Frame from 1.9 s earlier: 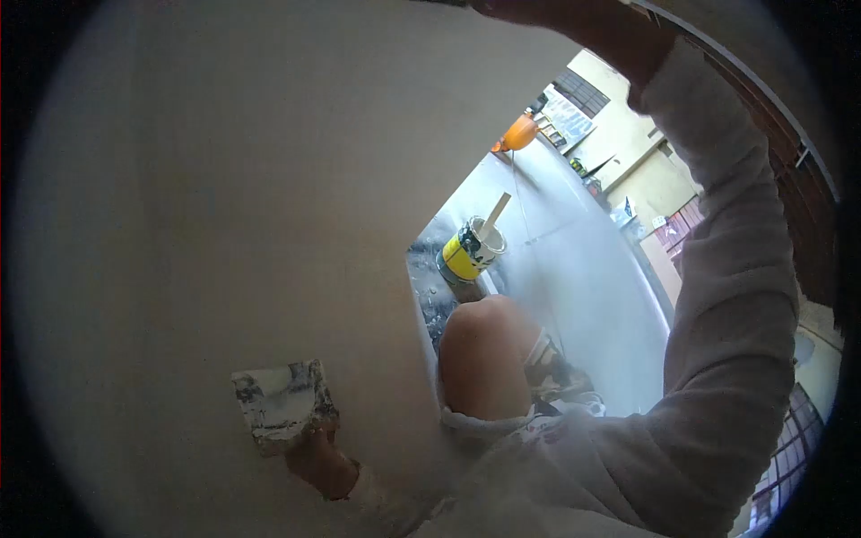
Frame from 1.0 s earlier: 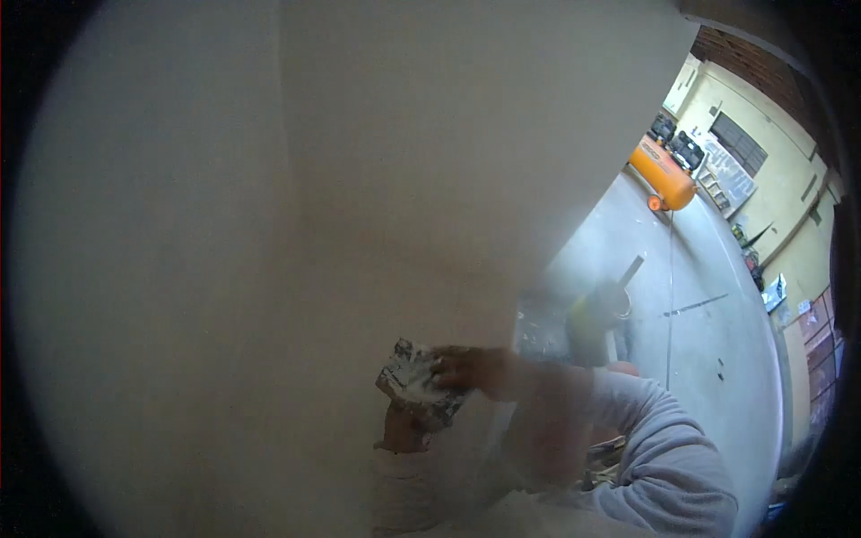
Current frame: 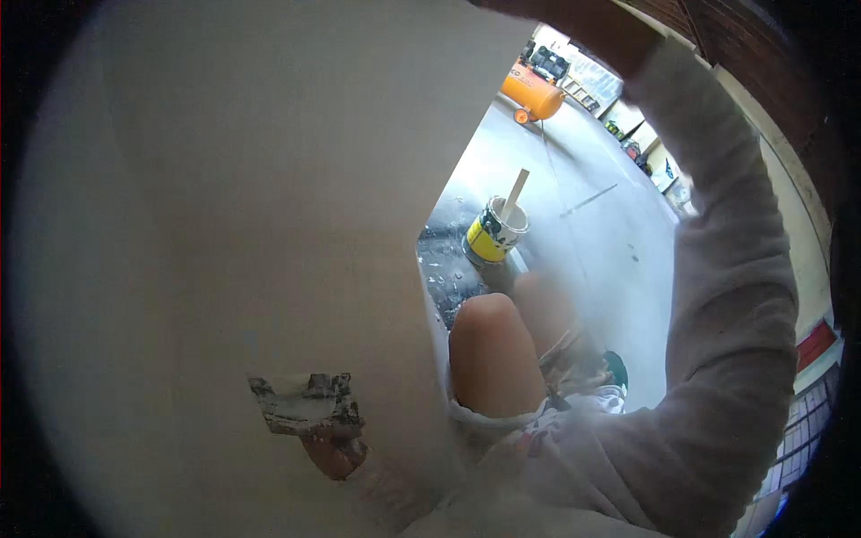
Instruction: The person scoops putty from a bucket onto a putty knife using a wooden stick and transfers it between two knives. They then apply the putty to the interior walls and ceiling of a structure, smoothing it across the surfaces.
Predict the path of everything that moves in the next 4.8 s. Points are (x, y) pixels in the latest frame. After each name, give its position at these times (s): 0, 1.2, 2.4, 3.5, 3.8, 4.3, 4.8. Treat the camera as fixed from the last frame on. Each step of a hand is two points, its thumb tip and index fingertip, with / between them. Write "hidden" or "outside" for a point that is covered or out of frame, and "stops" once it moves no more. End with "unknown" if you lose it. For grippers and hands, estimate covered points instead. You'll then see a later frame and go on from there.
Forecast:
wide metal putty knife: (305, 403) (298, 375) (298, 384) (300, 382) (338, 374) (310, 385) (307, 394)
dark metal putty knife: hidden (390, 3) hidden (574, 16) (520, 123) (401, 12) (572, 38)
left hand: (334, 415)/(322, 413) (313, 387)/(301, 381) (316, 409)/(296, 407) (316, 403)/(308, 398) (358, 403)/(350, 390) (326, 405)/(329, 388) (340, 418)/(322, 396)
right hand: outside (428, 46)/(402, 11) unknown

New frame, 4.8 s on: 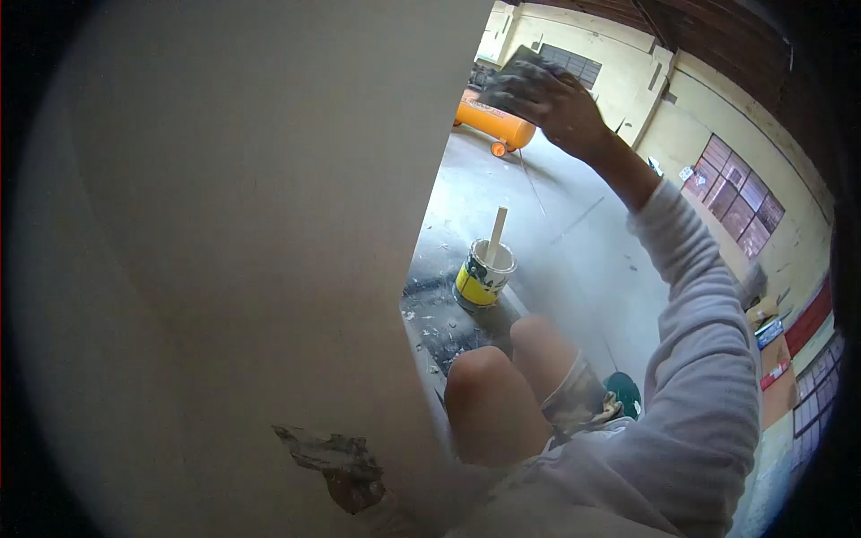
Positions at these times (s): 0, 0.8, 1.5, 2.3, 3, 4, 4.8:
wide metal putty knife: (326, 452) (316, 454) (434, 352) (480, 265) (470, 270) (491, 263) (490, 256)
dark metal putty knife: (513, 81) (541, 208) (488, 215) (510, 213) (512, 226) (582, 195) (575, 196)
wooden stick: (495, 235) (495, 235) (501, 236) (513, 240) (499, 255) (539, 219) (539, 216)
left hand: (359, 470)/(339, 452) (346, 459)/(332, 449) (446, 379)/(423, 358) (483, 272)/(482, 272) (474, 277)/(474, 278) (490, 269)/(482, 265) (496, 265)/(486, 260)
right hand: (522, 105)/(494, 92) (556, 210)/(547, 198) (502, 220)/(495, 211) (516, 217)/(521, 216) (512, 228)/(515, 231) (585, 194)/(585, 192) (575, 194)/(576, 195)

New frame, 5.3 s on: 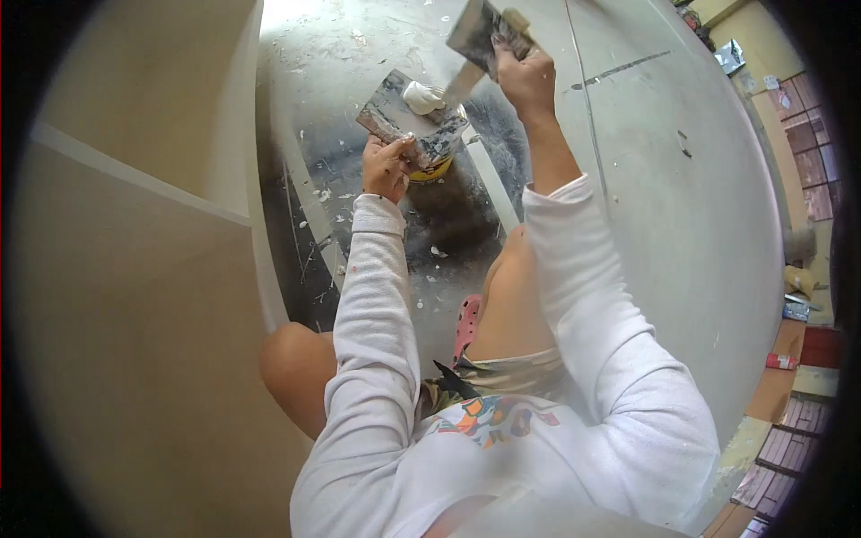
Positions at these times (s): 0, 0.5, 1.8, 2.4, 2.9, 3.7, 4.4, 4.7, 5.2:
wide metal putty knife: (410, 118) (390, 110) (194, 310) (200, 339) (193, 345) (190, 335) (156, 356) (163, 361) (163, 383)
dark metal putty knife: (484, 35) (500, 53) (228, 299) (195, 245) (188, 294) (188, 292) (174, 300) (163, 304) (178, 266)
wooden stick: (470, 75) (463, 103) (460, 119) stops
left hand: (410, 135)/(397, 125) (378, 134)/(373, 125) (219, 322)/(203, 315) (215, 364)/(196, 340) (206, 364)/(185, 335) (211, 353)/(199, 346) (165, 382)/(156, 360) (155, 384)/(151, 361) (159, 407)/(157, 383)
right hand: (497, 38)/(506, 41) (519, 81)/(519, 75) (243, 277)/(240, 283) (223, 251)/(204, 244) (230, 285)/(191, 302) (217, 312)/(199, 299) (198, 292)/(177, 304) (182, 303)/(170, 309) (189, 263)/(175, 255)

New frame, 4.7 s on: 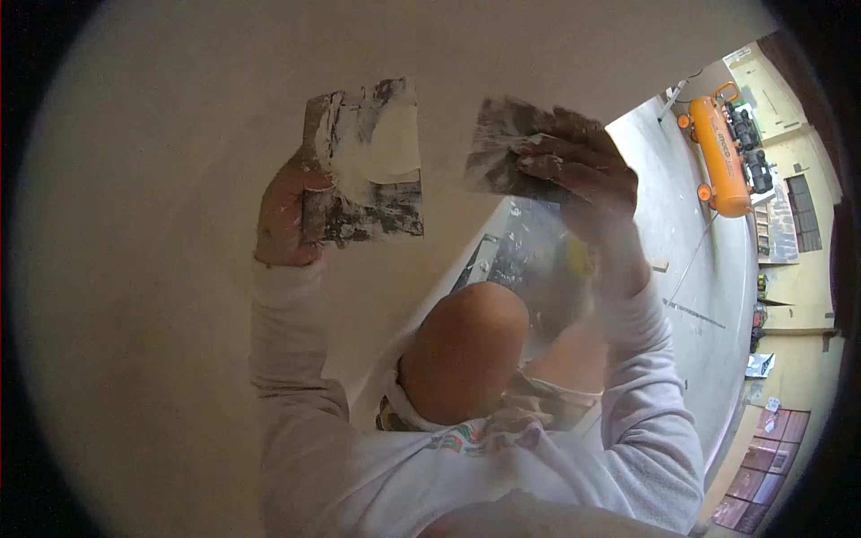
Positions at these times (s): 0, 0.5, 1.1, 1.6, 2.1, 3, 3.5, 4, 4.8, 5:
wide metal putty knife: (367, 161) (294, 171) (295, 229) (307, 245) (308, 249) (308, 230) (354, 222) (327, 209) (344, 225) (341, 226)
dark metal putty knife: (515, 148) (502, 133) outside outside outside (643, 104) (427, 181) outside outside outside
left hand: (316, 164)/(341, 140) (258, 185)/(277, 159) (276, 248)/(282, 239) (291, 260)/(295, 252) (296, 269)/(297, 260) (295, 248)/(293, 234) (363, 251)/(341, 226) (327, 232)/(313, 211) (340, 246)/(332, 235) (339, 246)/(331, 234)
right hand: (541, 180)/(529, 166) (522, 150)/(516, 125) (350, 4)/outside outside outside (636, 135)/(621, 108) (454, 203)/(420, 181) (425, 5)/outside outside outside

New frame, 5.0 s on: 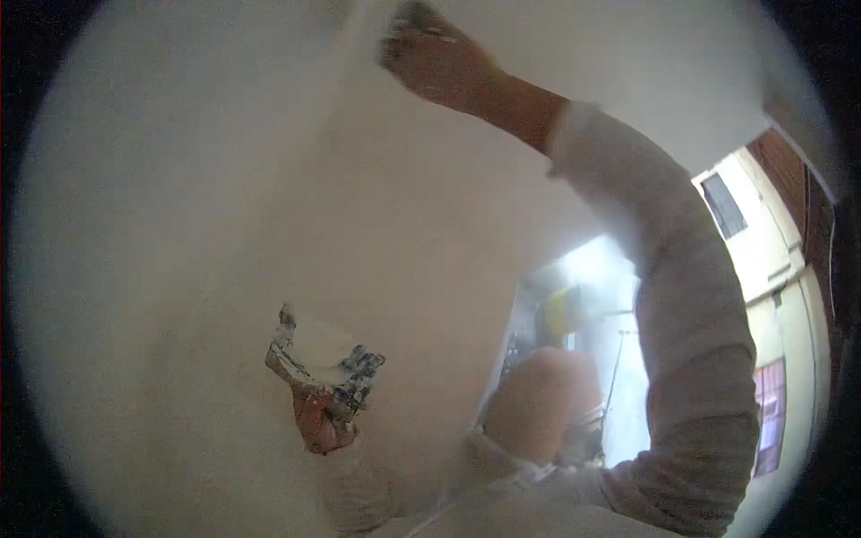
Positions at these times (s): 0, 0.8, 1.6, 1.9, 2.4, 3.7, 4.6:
wide metal putty knife: (323, 363) (298, 357) (339, 340) (363, 345) (385, 347) (358, 341) (339, 343)
dark metal putty knife: (406, 30) (593, 159) (428, 376) (414, 365) (508, 255) hidden (600, 211)
left hand: (328, 389)/(311, 373) (309, 385)/(289, 369) (363, 361)/(347, 351) (357, 362)/(341, 347) (382, 358)/(373, 353) (371, 363)/(361, 352) (353, 371)/(343, 358)
right hand: (413, 67)/(404, 56) (591, 197)/(579, 176) (450, 365)/(436, 368) (442, 358)/(420, 359) (536, 265)/(517, 251) (452, 90)/(415, 67) (594, 245)/(584, 225)

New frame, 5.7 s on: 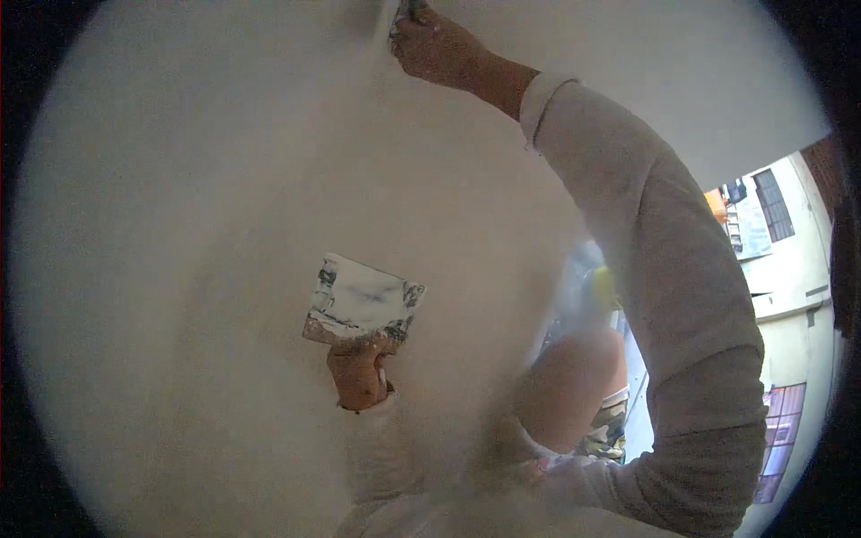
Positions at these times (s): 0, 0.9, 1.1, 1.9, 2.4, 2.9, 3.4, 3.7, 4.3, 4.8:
wide metal putty knife: (363, 304) (348, 306) (327, 291) (403, 284) (392, 290) (385, 287) (382, 284) (380, 287) (336, 285) (408, 273)
dark metal putty knife: (404, 16) (492, 49) (554, 105) (645, 220) (496, 132) (411, 53) (406, 53) (445, 60) (586, 181) (581, 192)
left hand: (378, 341)/(366, 324) (359, 346)/(352, 335) (337, 336)/(337, 325) (400, 327)/(403, 314) (394, 324)/(388, 290) (384, 317)/(382, 291) (378, 319)/(371, 292) (393, 347)/(381, 326) (336, 313)/(330, 293) (415, 305)/(407, 287)
right hand: (423, 56)/(417, 50) (490, 110)/(478, 98) (559, 150)/(554, 138) (637, 241)/(632, 220) (526, 154)/(499, 129) (428, 96)/(417, 88) (418, 83)/(414, 80) (454, 105)/(440, 94) (591, 225)/(584, 205) (574, 223)/(566, 210)

